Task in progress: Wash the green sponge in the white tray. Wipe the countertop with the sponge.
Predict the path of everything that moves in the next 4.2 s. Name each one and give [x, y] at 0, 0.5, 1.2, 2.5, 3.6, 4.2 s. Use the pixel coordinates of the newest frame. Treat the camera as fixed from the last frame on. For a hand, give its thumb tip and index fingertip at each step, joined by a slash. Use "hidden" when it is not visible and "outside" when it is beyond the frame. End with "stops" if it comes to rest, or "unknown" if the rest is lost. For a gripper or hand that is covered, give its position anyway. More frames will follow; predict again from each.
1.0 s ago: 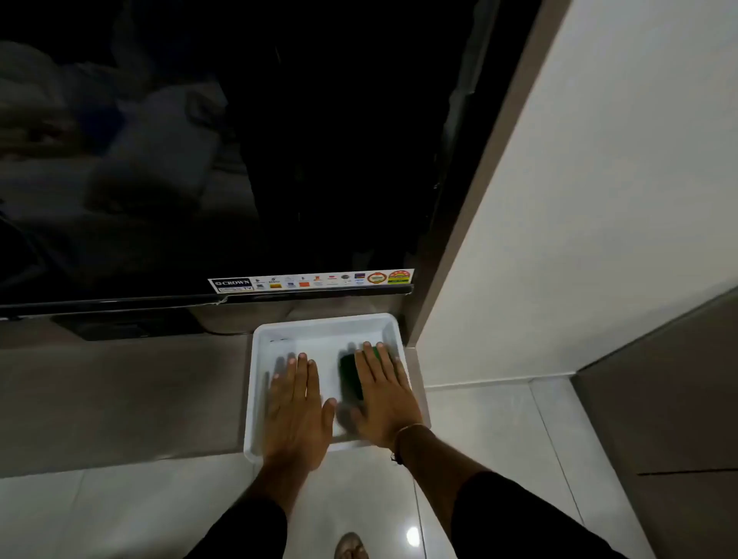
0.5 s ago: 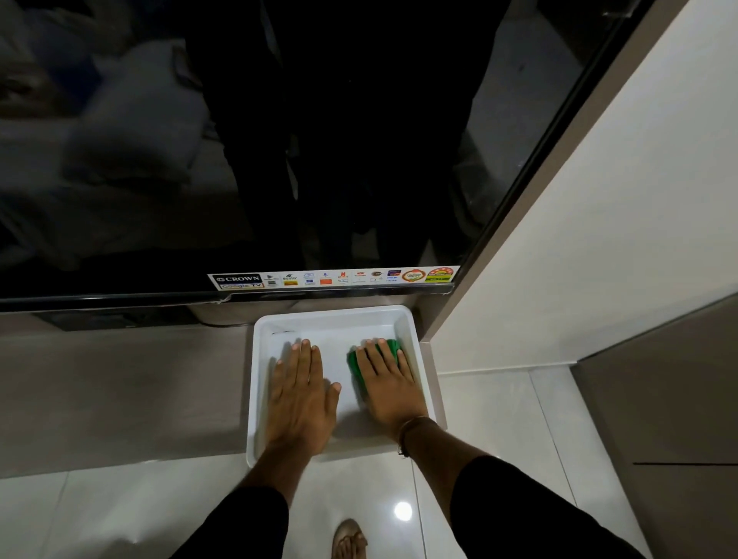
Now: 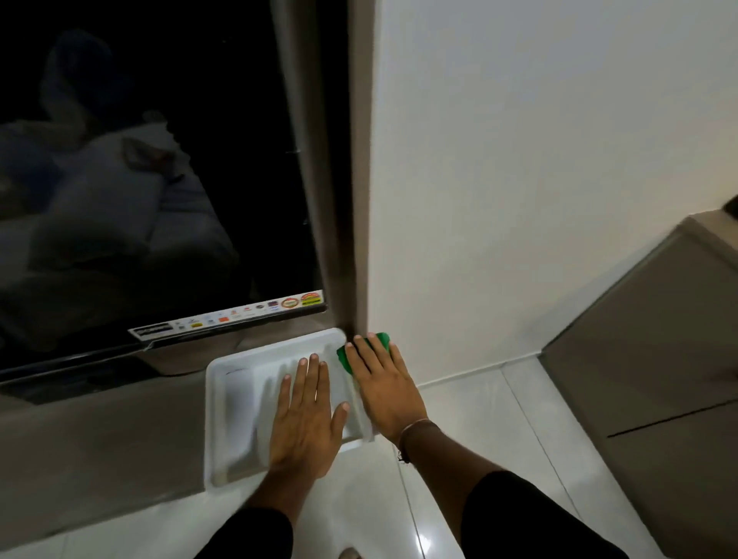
green sponge: [363, 352] [673, 364] outside outside outside outside
left hand: [346, 397]/[323, 366] [652, 396]/[610, 345] outside outside stops
right hand: [363, 378]/[353, 341] [675, 395]/[676, 347] outside outside outside outside

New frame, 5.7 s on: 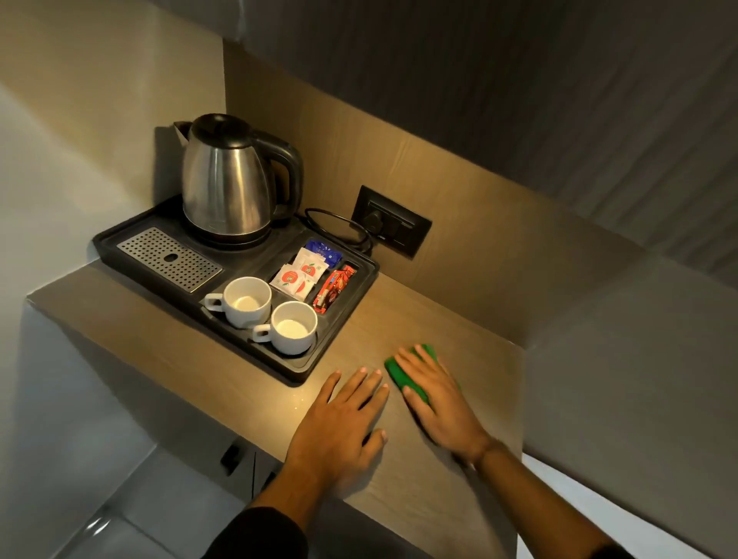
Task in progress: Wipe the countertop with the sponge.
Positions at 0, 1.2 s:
green sponge: [411, 370] [474, 414]
right hand: [414, 389]/[404, 359] [450, 416]/[459, 384]

